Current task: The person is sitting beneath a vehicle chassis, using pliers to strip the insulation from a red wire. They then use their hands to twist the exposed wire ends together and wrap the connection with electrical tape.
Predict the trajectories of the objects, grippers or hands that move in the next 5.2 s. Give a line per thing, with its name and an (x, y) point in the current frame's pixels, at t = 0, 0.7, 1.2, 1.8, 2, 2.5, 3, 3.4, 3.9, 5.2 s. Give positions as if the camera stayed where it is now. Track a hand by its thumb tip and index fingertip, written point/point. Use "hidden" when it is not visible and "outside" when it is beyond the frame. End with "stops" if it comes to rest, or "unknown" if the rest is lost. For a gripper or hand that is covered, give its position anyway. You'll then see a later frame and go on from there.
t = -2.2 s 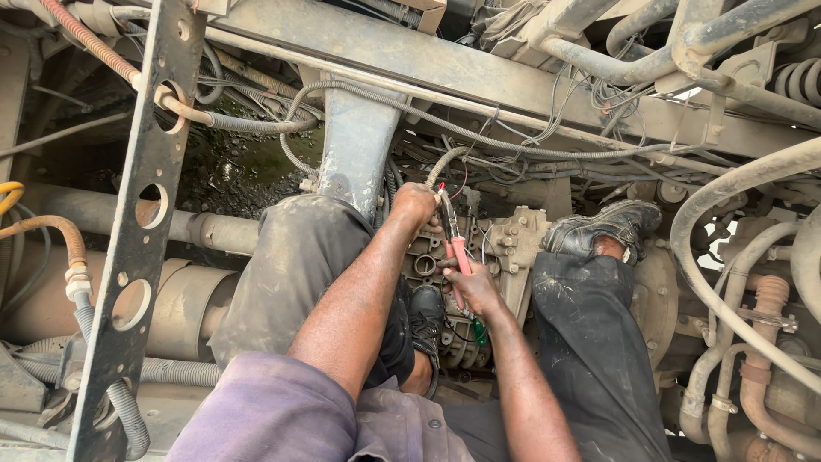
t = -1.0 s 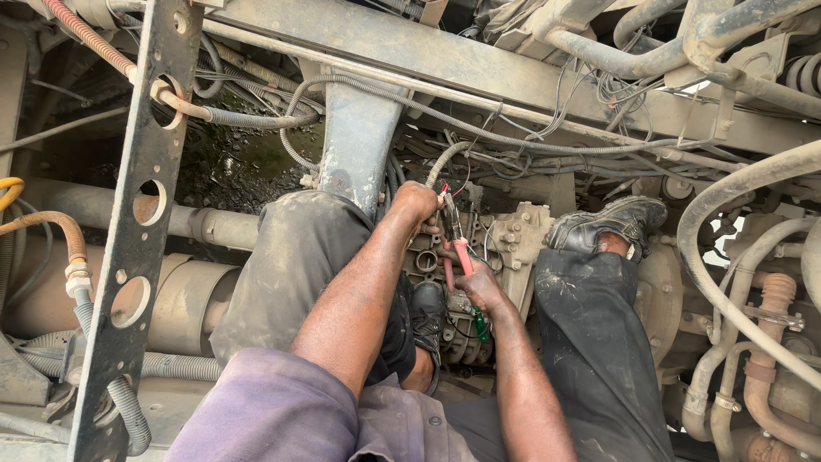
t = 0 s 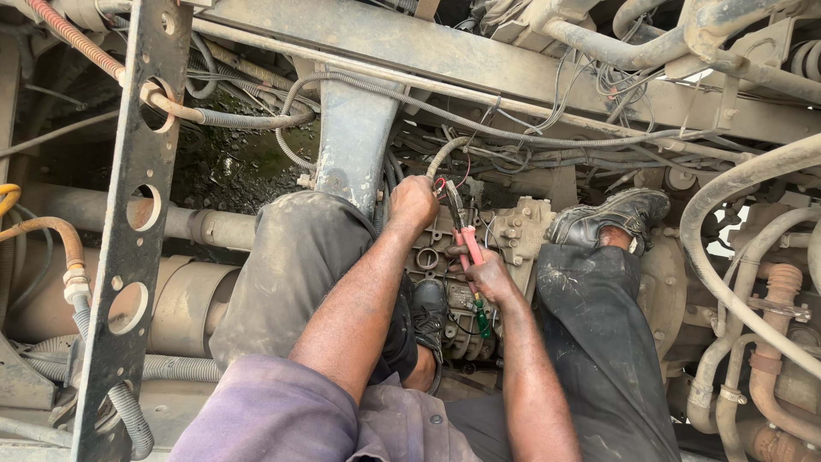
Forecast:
right hand: (471, 276)/(456, 247) (466, 273)/(454, 259) (465, 279)/(454, 262) (465, 277)/(450, 260) (463, 275)/(449, 259) (453, 276)/(438, 240) (462, 268)/(448, 235) (454, 259)/(446, 256) (463, 277)/(448, 241) (469, 271)/(452, 229)

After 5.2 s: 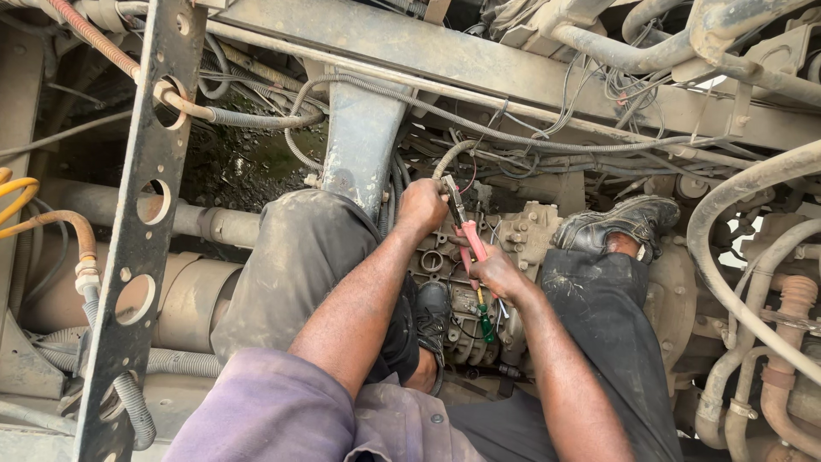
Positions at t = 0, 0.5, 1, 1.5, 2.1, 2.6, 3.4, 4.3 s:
pink-handled pliers: (466, 228) (462, 233) (457, 232) (461, 232) (460, 232) (476, 284) (480, 296) (480, 296)
thin red wire: (459, 190) (465, 188) (464, 186) (468, 184) (465, 187) (454, 191) (468, 204) (476, 222)
left hand: (447, 197)/(446, 194) (453, 199)/(449, 198) (449, 198)/(445, 196) (446, 199)/(447, 196) (448, 196)/(442, 193) (449, 196)/(445, 193) (466, 186)/(457, 195) (451, 261)/(447, 244)
right hand: (473, 274)/(456, 231) (459, 271)/(455, 249) (455, 270)/(445, 258) (465, 276)/(452, 260) (458, 270)/(453, 250) (476, 313)/(486, 297) (475, 200)/(472, 191) (496, 207)/(489, 198)

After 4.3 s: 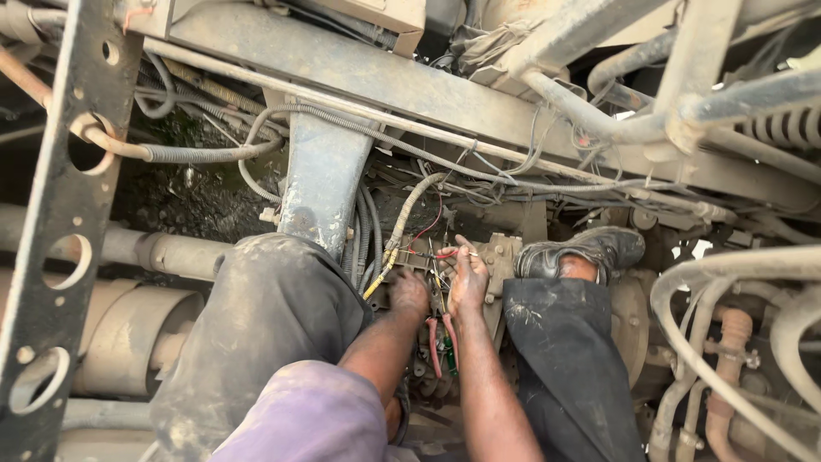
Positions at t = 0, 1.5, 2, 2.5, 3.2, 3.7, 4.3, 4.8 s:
thin red wire: (443, 254) (418, 247) (423, 228) (427, 226) (424, 229) (420, 226) (421, 222) (414, 226)
grey sleeved cable with yellow end: (409, 205) (409, 205) (409, 205) (409, 205) (414, 183) stops
right hand: (463, 240)/(456, 230) (426, 244)/(425, 236) (427, 230)/(427, 224) (426, 231)/(427, 219) (419, 235)/(430, 222) (415, 230)/(417, 223) (399, 235)/(403, 228) (407, 233)/(407, 229)

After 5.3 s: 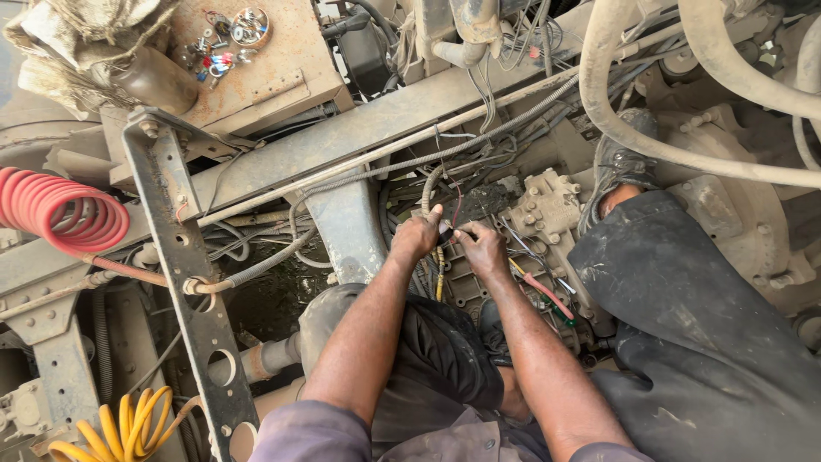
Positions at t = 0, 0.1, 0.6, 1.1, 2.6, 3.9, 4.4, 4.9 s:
roll of black electrical tape: (444, 231) (441, 233) (441, 231) (443, 234) hidden (446, 211) (445, 217) (453, 230)
left hand: (440, 202)/(425, 222) (437, 204)/(423, 227) (435, 205)/(426, 223) (452, 242)/(444, 233) (458, 231)/(453, 234) (438, 211)/(443, 221) (447, 230)/(449, 221) (457, 238)/(454, 232)
right hand: (454, 234)/(457, 232) (453, 232)/(456, 230) (454, 235)/(455, 229) (455, 226)/(454, 224) (455, 227)/(454, 223) (449, 234)/(449, 229) (459, 228)/(461, 219) (464, 224)/(464, 214)

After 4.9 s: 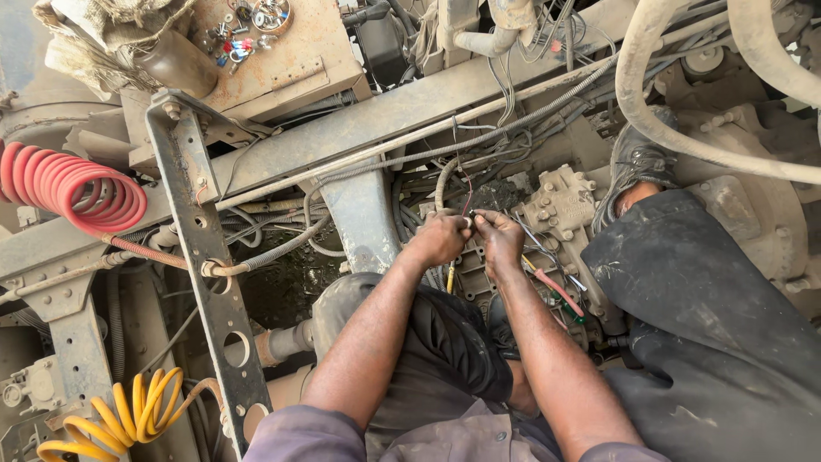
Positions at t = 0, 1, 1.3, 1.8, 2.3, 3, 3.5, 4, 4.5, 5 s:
roll of black electrical tape: (466, 223) (468, 216) (468, 223) (475, 204) (482, 222) (499, 231) (511, 237) (491, 217) (497, 216) (485, 210)
thin red wire: (468, 205) (469, 202) (468, 205) (472, 188) (488, 234) (492, 221) (472, 197) (473, 192) (472, 187) (473, 203)
left hand: (470, 231)/(466, 226) (469, 225)/(467, 220) (471, 234)/(470, 234) (468, 217)/(474, 210) (470, 233)/(480, 223) (490, 248)/(483, 216) (503, 240)/(506, 227) (505, 236)/(491, 216) (502, 232)/(490, 203) (509, 240)/(504, 227)
right hand: (477, 218)/(476, 208) (478, 221)/(479, 214) (481, 218)/(480, 211) (475, 225)/(494, 194) (494, 212)/(492, 211) (499, 217)/(498, 214) (509, 214)/(510, 210) (507, 210)/(508, 204) (502, 207)/(503, 199) (510, 203)/(511, 199)

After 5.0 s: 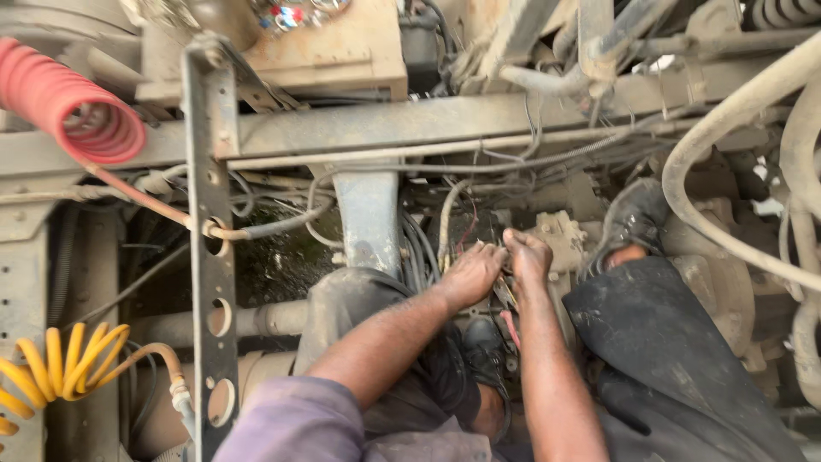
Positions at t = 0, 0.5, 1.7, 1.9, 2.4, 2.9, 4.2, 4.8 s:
roll of black electrical tape: (482, 234) (471, 227) hidden hidden (449, 237) (444, 241) (441, 234) hidden
thin red wire: (471, 225) hidden (473, 242) (469, 244) (468, 233) (465, 231) (463, 226) (471, 224)
left hand: (498, 268)/(495, 254) (485, 245)/(467, 228) (459, 263)/(454, 245) (461, 243)/(456, 237) (466, 255)/(448, 208) (450, 264)/(439, 232) (449, 258)/(437, 231) (458, 234)/(456, 233)
right hand: (505, 233)/(506, 230) (485, 231)/(486, 225) (497, 233)/(499, 225) (480, 236)/(481, 224) (459, 239)/(458, 234) (453, 240)/(454, 234) (451, 243)/(455, 227) (448, 239)/(449, 233)

